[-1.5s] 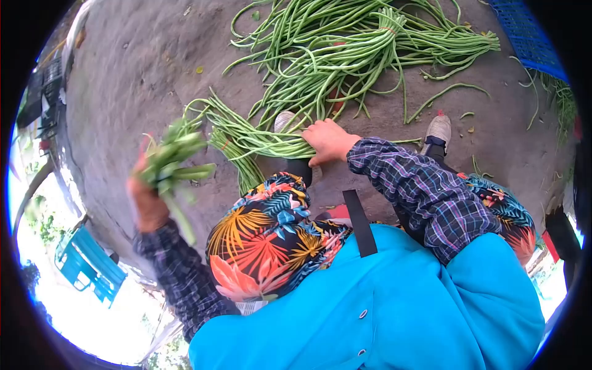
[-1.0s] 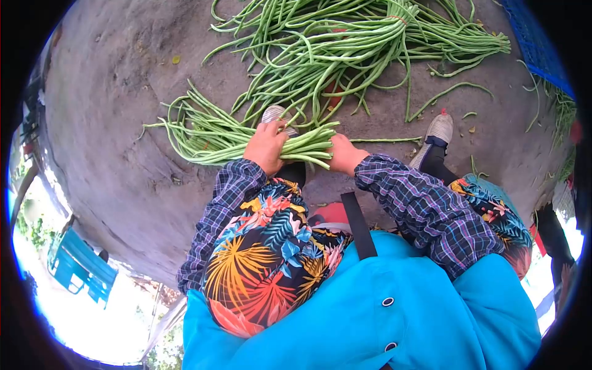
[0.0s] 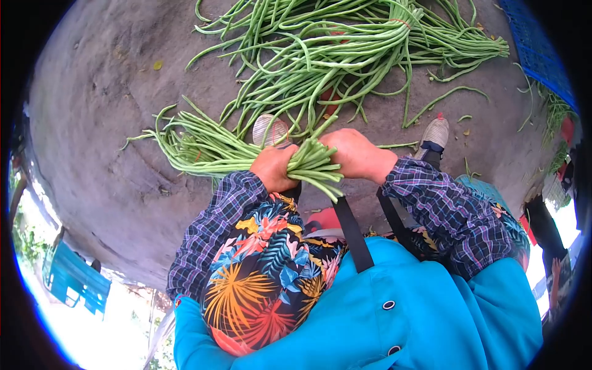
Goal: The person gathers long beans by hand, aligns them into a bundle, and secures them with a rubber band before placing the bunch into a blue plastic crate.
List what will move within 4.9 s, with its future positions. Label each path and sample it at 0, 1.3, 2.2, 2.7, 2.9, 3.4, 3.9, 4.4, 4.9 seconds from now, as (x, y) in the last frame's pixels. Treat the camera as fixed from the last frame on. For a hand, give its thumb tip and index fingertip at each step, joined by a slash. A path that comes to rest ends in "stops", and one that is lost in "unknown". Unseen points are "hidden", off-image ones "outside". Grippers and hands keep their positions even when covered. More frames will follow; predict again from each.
bundle of long green beans: (254, 160) (290, 144) (204, 343) hidden outside outside outside (324, 319) (274, 297)
left hand: (301, 176)/(299, 157) (302, 172)/(307, 143) (296, 309)/(206, 236) unknown
right hand: (322, 170)/(319, 159) (306, 155)/(309, 141) unknown

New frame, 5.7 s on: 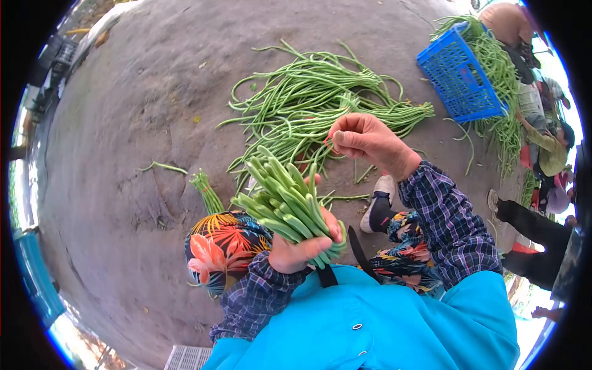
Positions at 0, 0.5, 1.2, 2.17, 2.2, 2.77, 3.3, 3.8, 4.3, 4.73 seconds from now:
bundle of long green beans: (298, 215) (376, 249) (416, 164) (473, 213) (471, 217) (443, 217) (449, 186) (471, 202) (493, 191) (471, 195)
red rubber band: (329, 145) (416, 227) (482, 173) (466, 169) (464, 169) (434, 177) (453, 169) (451, 125) (482, 188) (476, 181)
left hand: (331, 243)/(312, 174) (396, 278)/(402, 220) (437, 213)/(432, 155) (439, 175)/(449, 135) (430, 157)/(442, 127) (422, 137)/(421, 146) (430, 137)/(415, 157) (442, 99)/(461, 59) (500, 246)/(488, 125) (459, 227)/(472, 151)
right hand: (336, 136)/(332, 138) (430, 221)/(423, 214) (528, 164)/(483, 95) (473, 198)/(489, 130) (473, 203)/(487, 132) (429, 235)/(427, 186) (467, 164)/(472, 128) (469, 194)/(491, 154) (482, 185)/(505, 154) (510, 220)/(495, 145)

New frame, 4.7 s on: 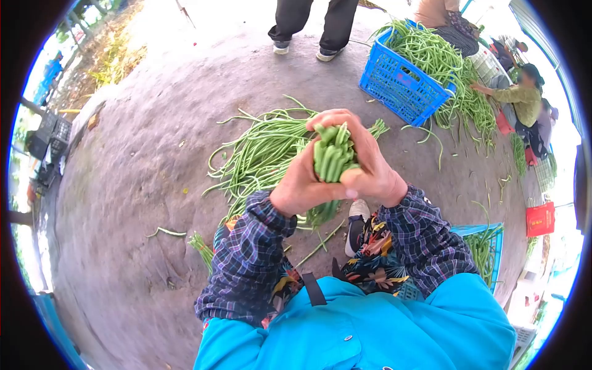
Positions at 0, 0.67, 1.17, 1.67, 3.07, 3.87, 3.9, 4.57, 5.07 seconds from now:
bundle of long green beans: (331, 168) (305, 190) (309, 203) (274, 172) (314, 156) (331, 203) (329, 208) (330, 218) (333, 207)
red rubber band: (323, 157) (316, 154) (312, 196) (310, 177) hidden (353, 203) (352, 208) (325, 195) (331, 184)
left hand: (354, 197)/(344, 138) (320, 220)/(328, 156) (313, 233)/(328, 190) (290, 168)/(282, 126) (303, 129)/(305, 109) (269, 158)/(283, 150) (278, 161)/(292, 154) (317, 192)/(313, 200) (327, 204)/(311, 204)
right hand: (346, 167)/(326, 126) (333, 161)/(330, 159) (345, 156)/(346, 165) (340, 183)/(354, 181) (298, 169)/(314, 89) (329, 215)/(309, 189) (329, 219)/(308, 196) (333, 235)/(318, 227) (328, 217)/(315, 201)

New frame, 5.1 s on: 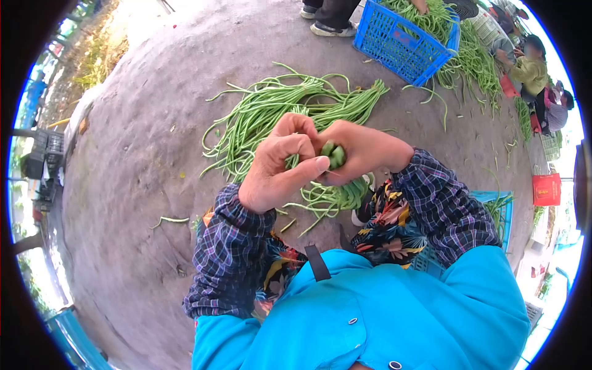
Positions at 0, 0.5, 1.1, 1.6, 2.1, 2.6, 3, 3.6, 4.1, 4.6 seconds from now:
bundle of long green beans: (337, 171) (332, 136) (327, 93) (345, 90) (338, 116) (342, 93) (348, 107) (331, 119) (294, 104) (306, 115)
red rubber band: (330, 143) (335, 130) (324, 96) (337, 85) (340, 101) (337, 96) (334, 93) (331, 89) (285, 64) (299, 74)
left hand: (327, 168)/(309, 169) (305, 116)/(296, 103) (342, 124)/(308, 87) (353, 124)/(320, 90) (345, 160)/(352, 120) (366, 144)/(330, 85) (351, 151)/(351, 130) (336, 139)/(346, 121) (290, 112)/(318, 98) (294, 118)/(336, 106)
right hand: (332, 183)/(316, 166) (345, 113)/(352, 100) (428, 52)/(365, 14) (339, 62)/(334, 40) (361, 128)/(299, 61) (317, 84)/(328, 57) (343, 88)/(337, 43) (389, 40)/(336, 31) (324, 137)/(296, 86) (348, 69)/(353, 64)

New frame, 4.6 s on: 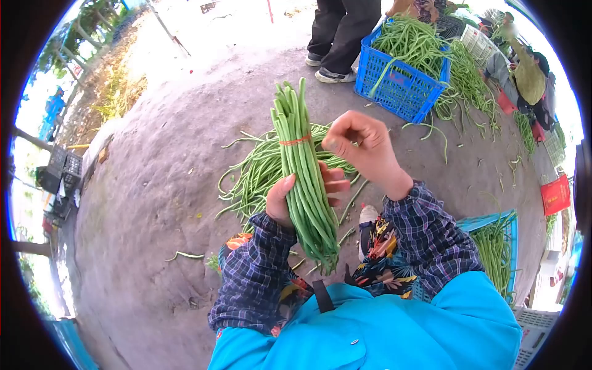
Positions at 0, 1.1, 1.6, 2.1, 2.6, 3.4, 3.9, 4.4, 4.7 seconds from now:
bundle of long green beans: (302, 174) (288, 160) (287, 160) (287, 157) (279, 161) (281, 159) (328, 155) (309, 166) (294, 155)
red rubber band: (295, 141) (274, 138) (276, 137) (277, 137) (264, 134) (268, 133) (287, 137) (304, 140) (286, 136)
left hand: (291, 178)/(327, 164) (291, 160)/(301, 152) (281, 162)/(302, 150) (288, 159)/(301, 149) (266, 161)/(294, 150) (263, 159)/(295, 147) (314, 178)/(302, 135) (302, 164)/(322, 162) (288, 158)/(304, 141)
right hand: (328, 139)/(333, 132) (318, 156)/(310, 133) (305, 156)/(297, 133) (307, 155)/(306, 148) (304, 175)/(306, 161) (307, 176)/(302, 154) (313, 138)/(314, 111) (322, 121)/(328, 105) (308, 169)/(307, 144)

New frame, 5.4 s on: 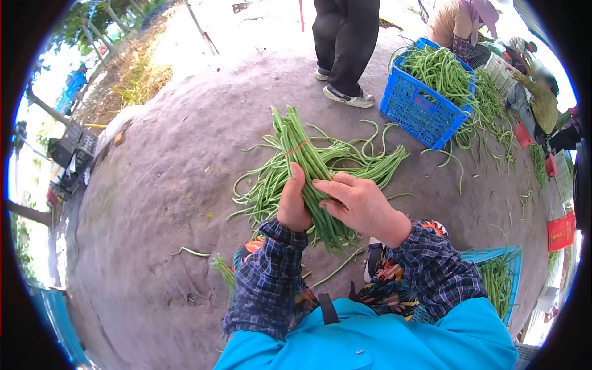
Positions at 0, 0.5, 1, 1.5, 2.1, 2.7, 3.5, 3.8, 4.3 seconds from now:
bundle of long green beans: (309, 174) (310, 174) (312, 178) (306, 177) (310, 180) (356, 198) (355, 186) (357, 179) (356, 176)
red rubber band: (297, 148) (301, 153) (306, 155) (294, 152) (301, 160) (353, 184) (343, 166) (350, 161) hidden
left hand: (288, 163)/(321, 162) (280, 167)/(324, 162) (283, 166)/(328, 165) (274, 165)/(314, 159) (276, 168)/(321, 165) (327, 217)/(364, 201) (362, 198)/(365, 185) (375, 216)/(367, 183) (376, 207)/(363, 179)
right hand: (327, 205)/(320, 186) (324, 201)/(330, 174) (327, 191)/(330, 175) (331, 191)/(330, 179) (335, 193)/(340, 165) (362, 179)/(337, 149) (347, 171)/(345, 135) (351, 164)/(343, 129) (349, 155)/(350, 121)

